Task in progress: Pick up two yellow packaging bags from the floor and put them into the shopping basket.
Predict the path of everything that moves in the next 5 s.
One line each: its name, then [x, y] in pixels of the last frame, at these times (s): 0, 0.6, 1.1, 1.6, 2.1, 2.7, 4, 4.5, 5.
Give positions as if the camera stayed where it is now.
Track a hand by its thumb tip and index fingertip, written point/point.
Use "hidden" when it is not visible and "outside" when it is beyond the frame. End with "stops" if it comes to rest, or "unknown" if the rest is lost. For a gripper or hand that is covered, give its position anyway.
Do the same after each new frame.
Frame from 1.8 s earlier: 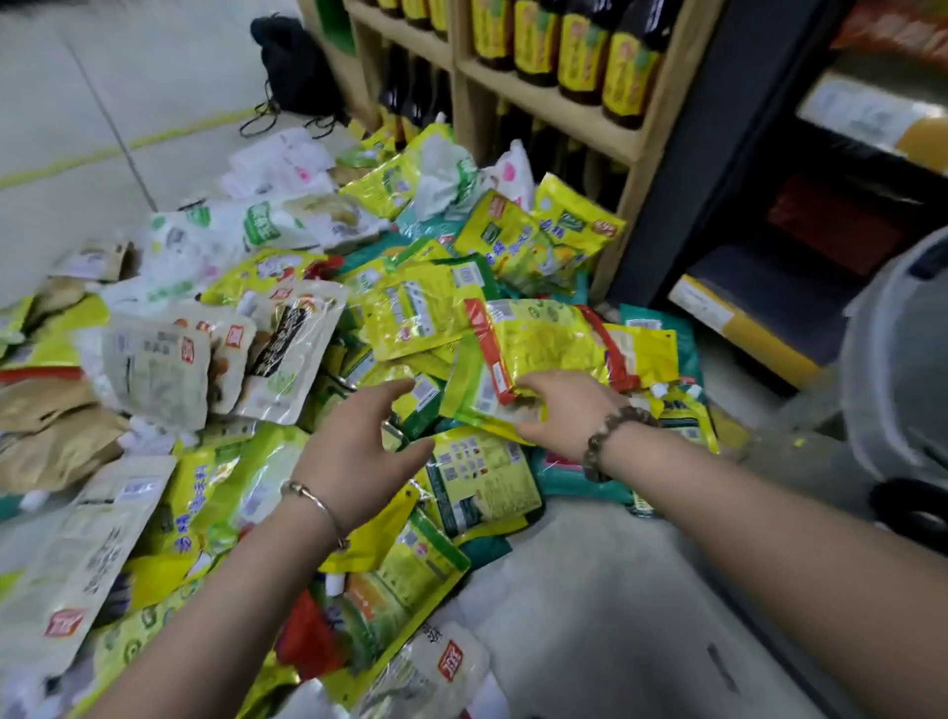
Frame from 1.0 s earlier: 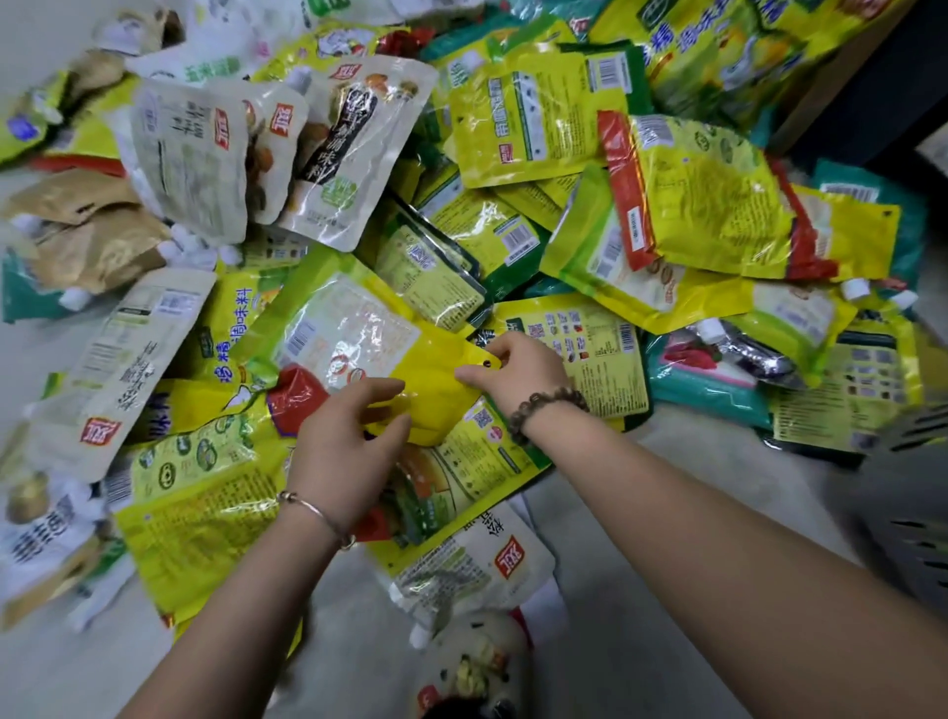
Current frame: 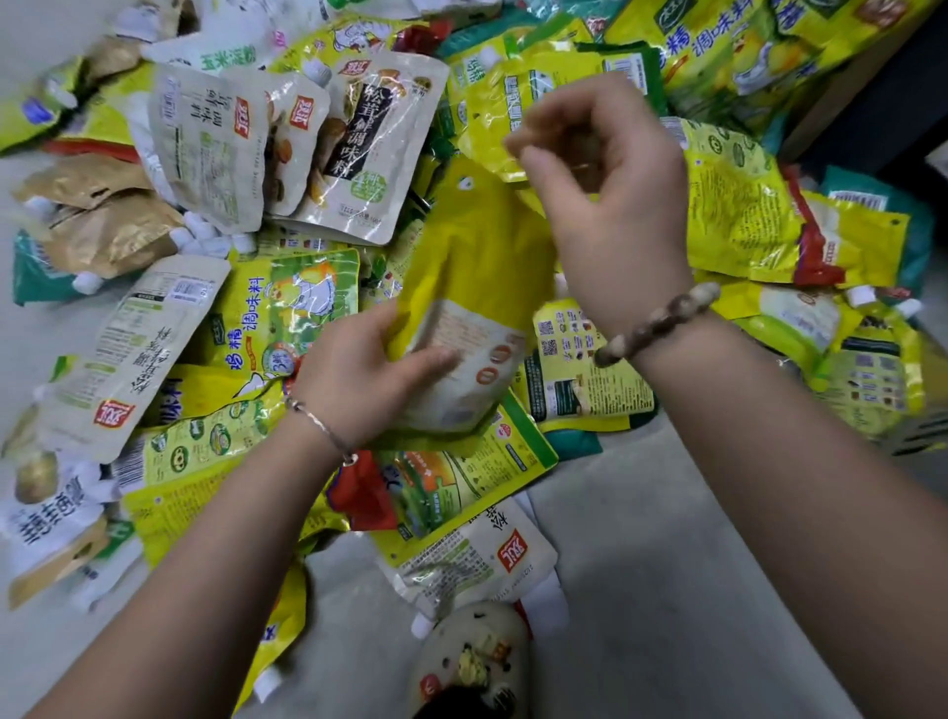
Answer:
yellow spouted pouch with white label: [467, 304] [283, 369] [328, 371] [383, 287] [312, 5] hidden hidden outside outside
yellow spouted pouch with blue and orange print: [452, 474] [433, 452] [513, 379] [607, 255] outside hidden outside outside outside
left hand: [453, 351]/[406, 355] [295, 373]/[271, 383] [348, 375]/[307, 390] [363, 289]/[359, 282] [295, 59]/[290, 20] unknown
right hand: [526, 164]/[521, 137] [432, 444]/[409, 365] [527, 372]/[558, 355] [628, 259]/[653, 244] outside unknown

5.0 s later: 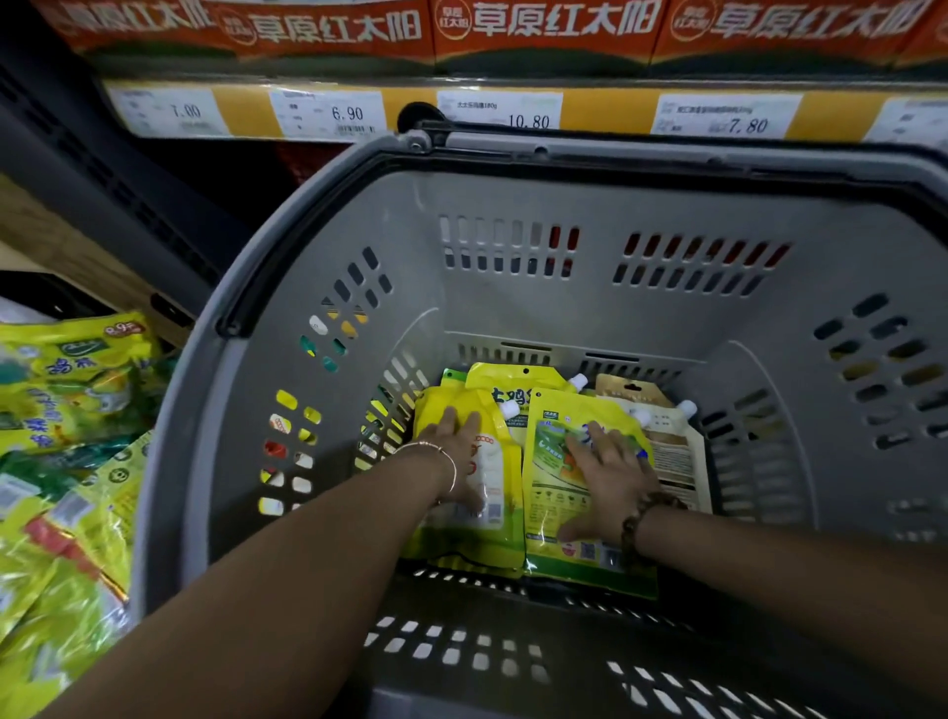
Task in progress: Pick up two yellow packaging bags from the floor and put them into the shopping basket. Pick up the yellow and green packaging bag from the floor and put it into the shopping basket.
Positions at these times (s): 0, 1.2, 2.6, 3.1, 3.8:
yellow spouted pouch with white label: [477, 486] [454, 517] stops
yellow spouted pouch with blue and orange print: [585, 489] [581, 586] stops
left hand: [483, 506]/[475, 406] [359, 338]/[353, 303] outside outside outside
right hand: [550, 528]/[568, 422] [456, 403]/[479, 344] [217, 669]/[253, 600] [220, 676]/[257, 657] [264, 657]/[276, 663]

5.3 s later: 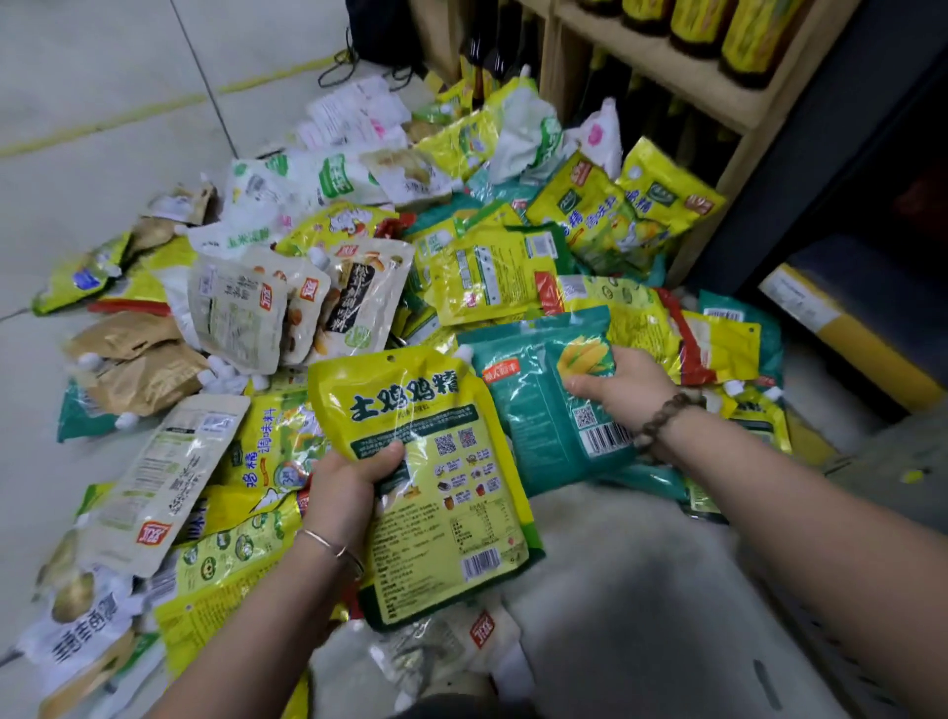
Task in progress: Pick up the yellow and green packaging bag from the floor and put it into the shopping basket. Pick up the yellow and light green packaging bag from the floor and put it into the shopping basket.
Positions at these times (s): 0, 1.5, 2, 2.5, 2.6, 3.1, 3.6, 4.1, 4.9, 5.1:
yellow chicken bouillon pouch with dark green trim: [430, 477] outside outside outside outside outside outside outside hidden hidden
teal pouch with corn picture: [548, 400] outside outside outside outside outside outside outside hidden hidden
left hand: [405, 447]/[410, 463] outside unknown
right hand: [560, 378]/[566, 377] outside outside outside outside outside outside outside [843, 252]/[891, 164] [666, 299]/[690, 237]

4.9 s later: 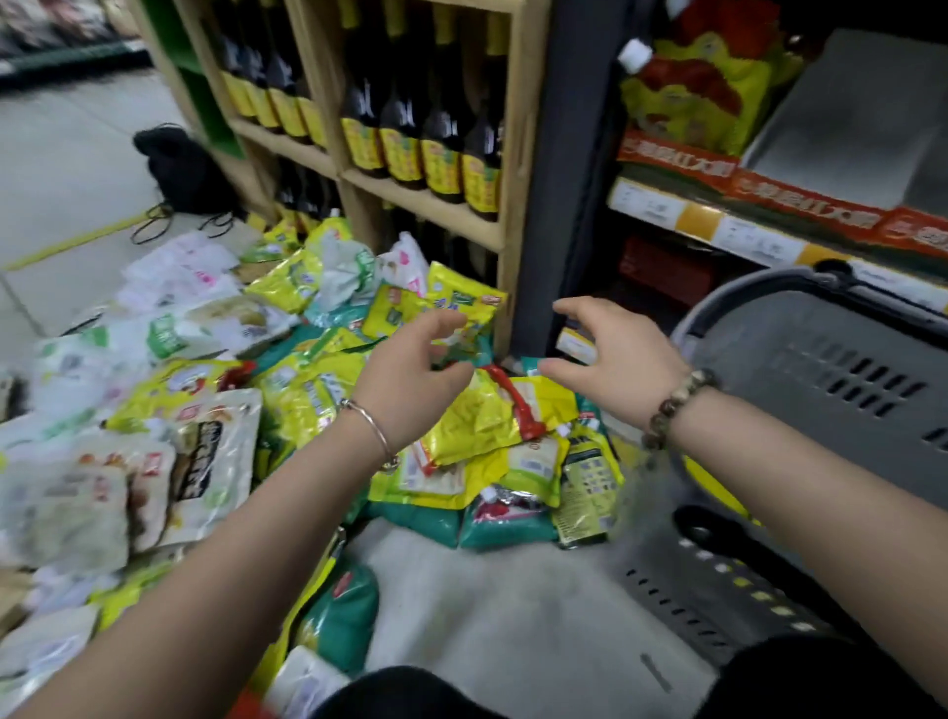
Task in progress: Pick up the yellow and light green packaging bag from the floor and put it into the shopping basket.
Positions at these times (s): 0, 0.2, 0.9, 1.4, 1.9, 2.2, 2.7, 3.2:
yellow and red bag with rooster picture: [477, 415] [477, 415] [455, 415] [455, 402] [376, 421] [369, 487] [352, 544] [361, 541]
yellow and light green spouted pouch: [430, 477] [430, 477] [430, 477] [430, 477] [430, 477] [431, 471] [434, 461] [450, 474]
left hand: [461, 365]/[458, 319] [380, 415]/[378, 374] [396, 466]/[388, 438] [390, 491]/[386, 471] [387, 468]/[363, 445] [348, 480]/[349, 469] [321, 525]/[320, 526] [335, 516]/[333, 514]
right hand: [526, 363]/[539, 301] [449, 408]/[456, 356] [451, 469]/[453, 410] [457, 417]/[455, 408] [406, 350]/[402, 370] [398, 411]/[394, 425] [405, 458]/[420, 408] [417, 459]/[444, 441]

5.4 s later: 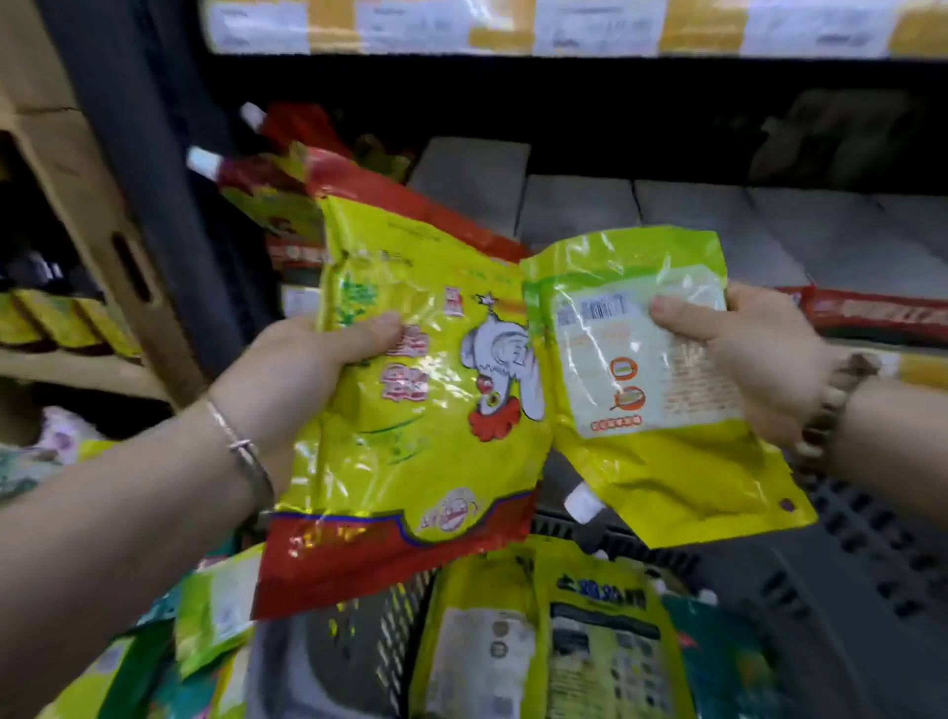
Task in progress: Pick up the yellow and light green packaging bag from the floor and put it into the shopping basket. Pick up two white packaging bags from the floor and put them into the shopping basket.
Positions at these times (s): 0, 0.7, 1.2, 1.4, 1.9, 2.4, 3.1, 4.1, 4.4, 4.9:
yellow and red bag with rooster picture: [415, 385] [508, 598] [487, 617] [493, 618] [490, 644] [456, 611] [456, 611] hidden hidden hidden
yellow and light green spouted pouch: [659, 378] [656, 667] [633, 667] [637, 658] [611, 627] [593, 615] [593, 615] hidden hidden hidden
left hand: [433, 339]/[427, 348] [519, 549]/[474, 530] [485, 579]/[431, 509] [506, 621]/[504, 515] [485, 667]/[522, 542] [525, 580]/[503, 525] outside outside outside outside
right hand: [645, 318]/[642, 324] [629, 579]/[643, 594] [617, 624]/[659, 579] [600, 672]/[608, 550] [567, 635]/[585, 534] [541, 540]/[549, 479] outside outside outside outside

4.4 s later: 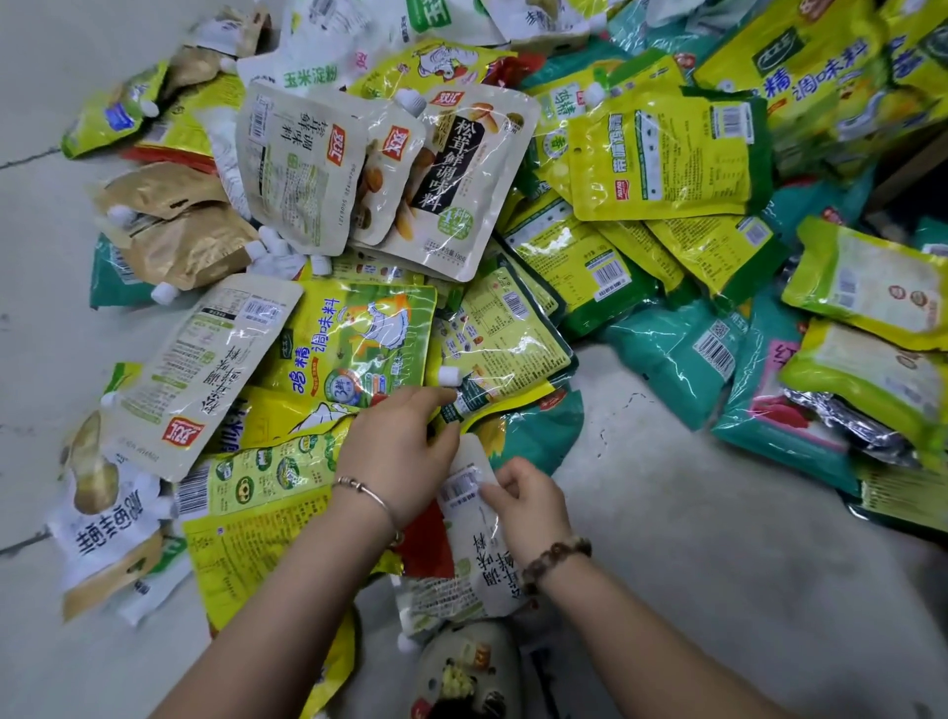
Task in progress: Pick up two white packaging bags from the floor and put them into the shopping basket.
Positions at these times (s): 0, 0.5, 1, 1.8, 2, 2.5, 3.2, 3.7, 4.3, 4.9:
off-white spouted seasoning pouch: [474, 537] [567, 412] [428, 422] [413, 441] [385, 428] [455, 475] [455, 489] [531, 477] [702, 348] hidden
white flat packet with red tab: hidden [484, 588] [484, 588] [622, 457] [486, 452] [364, 474] [368, 484] [438, 468] [730, 174] hidden
white flat packet with red tab: hidden hidden [511, 576] [511, 576] [511, 576] [511, 576] [490, 607] [768, 625] hidden hidden
left hand: [453, 413]/[453, 382] [482, 407]/[463, 379] [417, 411]/[410, 387] [400, 425]/[396, 402] [408, 400]/[418, 408] [361, 436]/[350, 423] [366, 439]/[353, 425] [425, 419]/[418, 399] [554, 220]/[563, 186] unknown
right hand: [482, 478]/[500, 491] [609, 325]/[610, 320] [509, 488]/[541, 491] [608, 404]/[603, 387] [497, 394]/[507, 378] [528, 503]/[558, 487] [509, 526]/[534, 517] [666, 475]/[687, 476] [926, 248]/[919, 219] unknown

